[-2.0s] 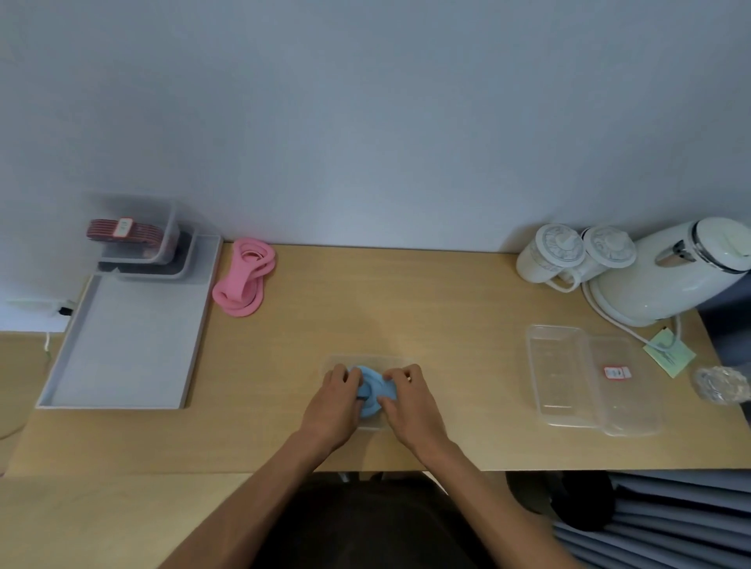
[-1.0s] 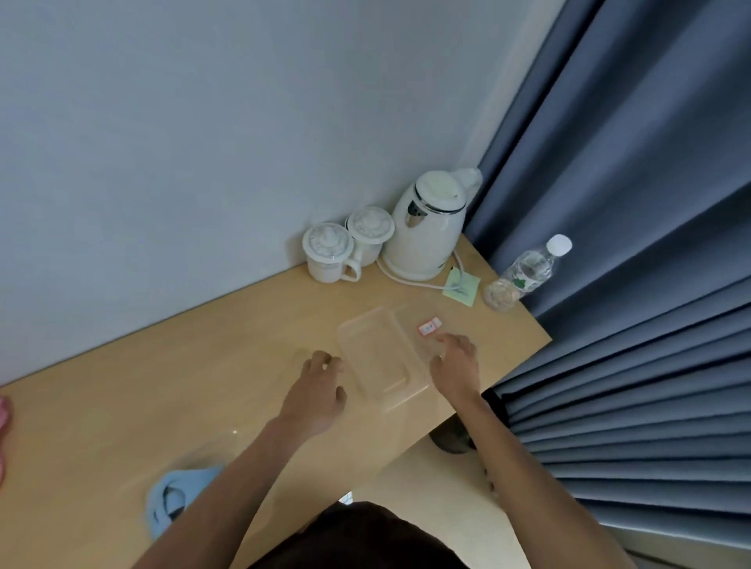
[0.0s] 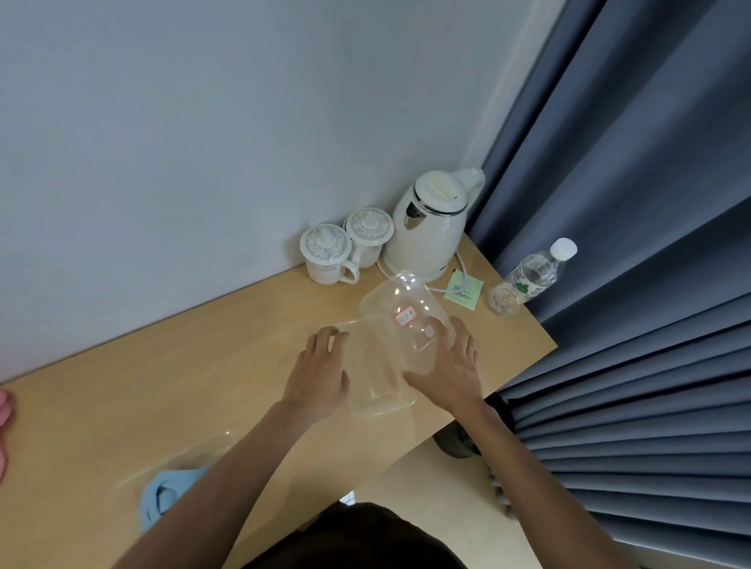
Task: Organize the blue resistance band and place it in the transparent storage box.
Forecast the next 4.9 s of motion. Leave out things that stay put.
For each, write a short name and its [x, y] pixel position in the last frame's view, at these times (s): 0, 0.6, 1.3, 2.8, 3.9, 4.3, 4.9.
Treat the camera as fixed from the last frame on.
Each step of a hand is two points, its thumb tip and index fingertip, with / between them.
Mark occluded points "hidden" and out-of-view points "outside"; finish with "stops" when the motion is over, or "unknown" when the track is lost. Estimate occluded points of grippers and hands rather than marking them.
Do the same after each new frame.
blue resistance band: [168, 494] [168, 494] [168, 494] [168, 494] [168, 494] [170, 507] outside
transparent storage box: [174, 490] [174, 490] [174, 490] [174, 490] [174, 490] [184, 500] outside
clear lid with label: [410, 321] [294, 382] [193, 476] [193, 489] [196, 490] [204, 481] [16, 513]
left hand: [340, 368]/[348, 327] [244, 405]/[257, 334] [170, 530]/[151, 433] [174, 563]/[149, 462] [146, 499]/[122, 459] [153, 507]/[122, 527] outside
right hand: [403, 371]/[431, 316] [310, 427]/[299, 350] [227, 507]/[187, 435] [205, 538]/[171, 456] [193, 475]/[195, 428] [213, 469]/[231, 432] [15, 535]/[33, 485]

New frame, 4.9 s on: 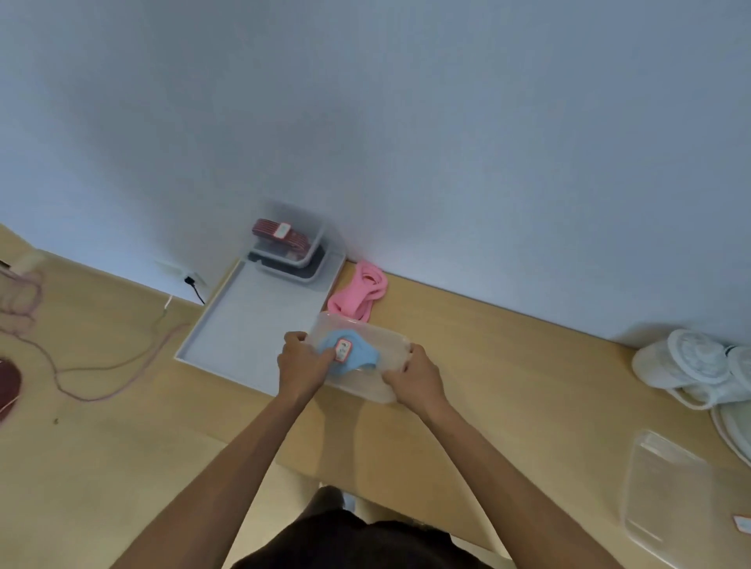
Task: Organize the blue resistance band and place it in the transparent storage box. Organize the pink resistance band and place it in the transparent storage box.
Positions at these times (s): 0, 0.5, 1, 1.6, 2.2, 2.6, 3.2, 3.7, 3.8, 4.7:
blue resistance band: [347, 352] [259, 301] [269, 293] [258, 297] stops
transparent storage box: [358, 359] [269, 308] [279, 299] [265, 301] stops
clear lid with label: [358, 353] [268, 302] [279, 293] [262, 296] stops
transparent storage box: [669, 499] [669, 499] [669, 499] [669, 499] [674, 508] [606, 480] [522, 435] [459, 419] [455, 422] [450, 429]
clear lid with label: [737, 528] [737, 528] [737, 528] [737, 528] [737, 528] [737, 528] [614, 460] [564, 428] stops
left hand: [334, 350]/[305, 337] [253, 295]/[217, 285] [259, 293]/[247, 271] [490, 405]/[494, 407] [576, 451]/[571, 451] [600, 447]/[578, 420] [505, 403]/[494, 394] [429, 398]/[423, 397] [425, 400]/[420, 403] [368, 302]/[353, 291]
right hand: [386, 375]/[398, 352] [283, 327]/[300, 306] [309, 305]/[319, 294] [587, 418]/[577, 411] [708, 551]/[717, 531] [656, 509]/[650, 510] [585, 518]/[587, 487] [519, 430]/[509, 430] [496, 422]/[493, 415] [463, 370]/[461, 362]

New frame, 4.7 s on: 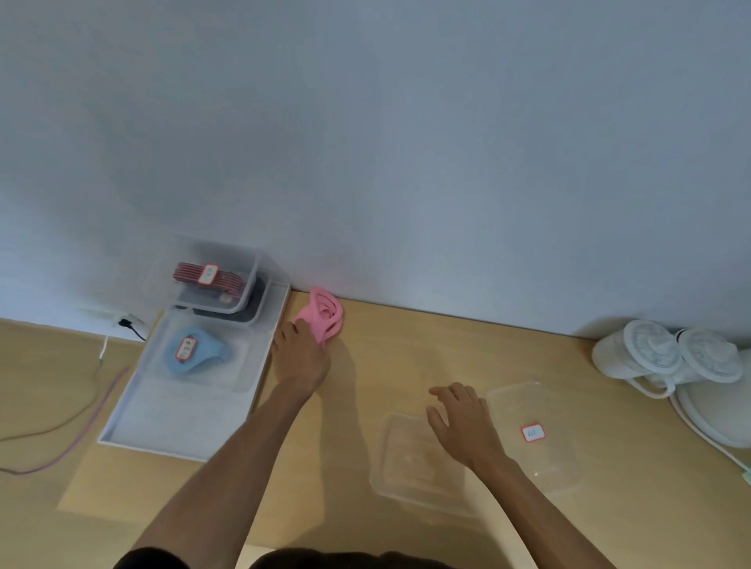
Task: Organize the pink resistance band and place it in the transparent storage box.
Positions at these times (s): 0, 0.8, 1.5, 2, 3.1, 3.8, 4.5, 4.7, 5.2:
pink resistance band: [319, 318] [356, 344] [399, 356] [404, 350] [423, 350] [420, 348] [420, 347] [421, 347] [414, 346]
left hand: [321, 339]/[303, 328] [408, 379]/[408, 364] [400, 370]/[403, 350] [388, 362]/[392, 337] [382, 360]/[367, 345] [367, 357]/[360, 331] [363, 350]/[359, 324] [353, 349]/[358, 324] [350, 335]/[318, 327]
right hand: [430, 405]/[428, 389] [410, 383]/[418, 368] [409, 379]/[411, 347] [452, 357]/[454, 352] [483, 374]/[480, 357] [476, 359]/[477, 336] [483, 369]/[483, 344] [487, 364]/[486, 334] [482, 351]/[478, 336]

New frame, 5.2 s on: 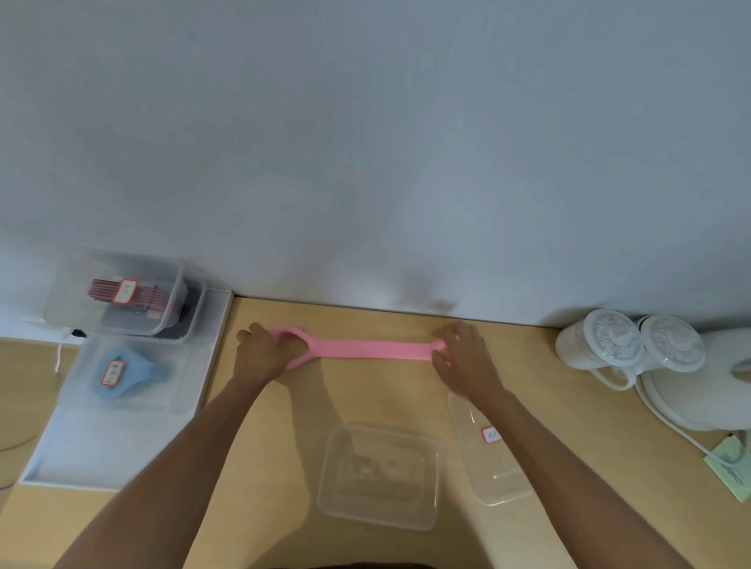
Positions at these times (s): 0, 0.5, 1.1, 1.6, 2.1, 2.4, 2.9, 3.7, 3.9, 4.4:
pink resistance band: [368, 350] [383, 328] [449, 352] [449, 353] [414, 336] [387, 335] [450, 336] [463, 347] [442, 342] [403, 347]
left hand: [296, 344]/[263, 337] [399, 349]/[381, 328] [399, 350]/[408, 331] [395, 361]/[413, 346] [408, 316]/[422, 333] [384, 329]/[381, 324] [445, 350]/[461, 353] [414, 365]/[420, 353] [439, 343]/[438, 367] [398, 334]/[408, 340]
right hand: [437, 352]/[434, 336] [377, 322]/[378, 322] [491, 352]/[481, 343] [475, 352]/[479, 343] [413, 325]/[421, 311] [401, 337]/[392, 320] [448, 330]/[461, 316] [480, 347]/[481, 334] [442, 342]/[445, 330] [420, 341]/[415, 326]

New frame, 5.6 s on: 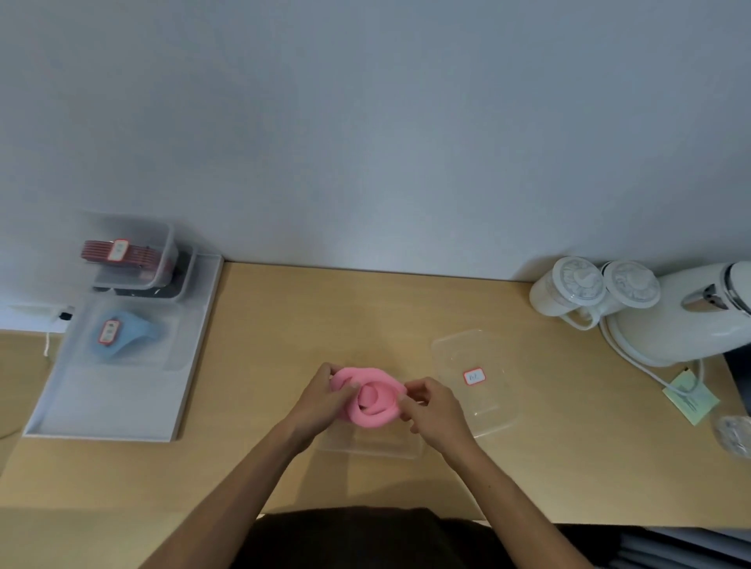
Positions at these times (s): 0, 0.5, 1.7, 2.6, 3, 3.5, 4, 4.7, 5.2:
pink resistance band: [370, 395] [371, 411] [382, 413] [384, 410] [372, 410] stops
clear lid with label: [476, 382] [476, 382] [476, 382] [414, 377] [379, 405] stops
left hand: [361, 380]/[356, 379] [347, 395]/[343, 381] [368, 439]/[368, 425] [359, 413]/[375, 403] [328, 425]/[344, 399] [323, 403]/[322, 395] [342, 408]/[338, 366] [366, 401]/[353, 367] [355, 401]/[344, 363]
right hand: [400, 398]/[402, 392] [395, 410]/[402, 411] [419, 401]/[415, 386] [418, 429]/[425, 358] [410, 449]/[383, 388] [406, 446]/[375, 386] [403, 449]/[373, 384] [386, 408]/[392, 369] [396, 410]/[403, 367]

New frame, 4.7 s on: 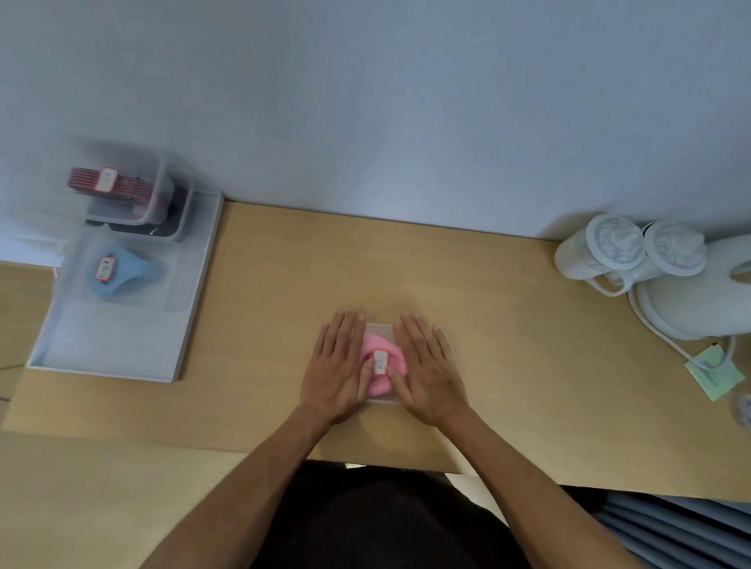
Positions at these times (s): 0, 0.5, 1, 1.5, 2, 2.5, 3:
pink resistance band: [380, 364] [380, 364] [375, 363] [252, 322] [84, 276] [89, 266] [85, 267]
transparent storage box: [380, 366] [380, 366] [383, 366] [259, 327] [92, 280] [97, 271] [95, 272]
clear lid with label: [380, 363] [380, 365] [384, 363] [253, 323] [74, 275] [80, 265] [77, 265]
left hand: [369, 355]/[358, 319] [359, 354]/[349, 315] [355, 359]/[334, 354] [215, 331]/[192, 304] [46, 287]/[21, 267] [61, 285]/[33, 255] [61, 293]/[25, 262]
right hand: [391, 363]/[399, 324] [401, 366]/[410, 322] [412, 363]/[434, 347] [308, 333]/[323, 314] [130, 287]/[160, 266] [125, 279]/[157, 273] [132, 277]/[162, 274]

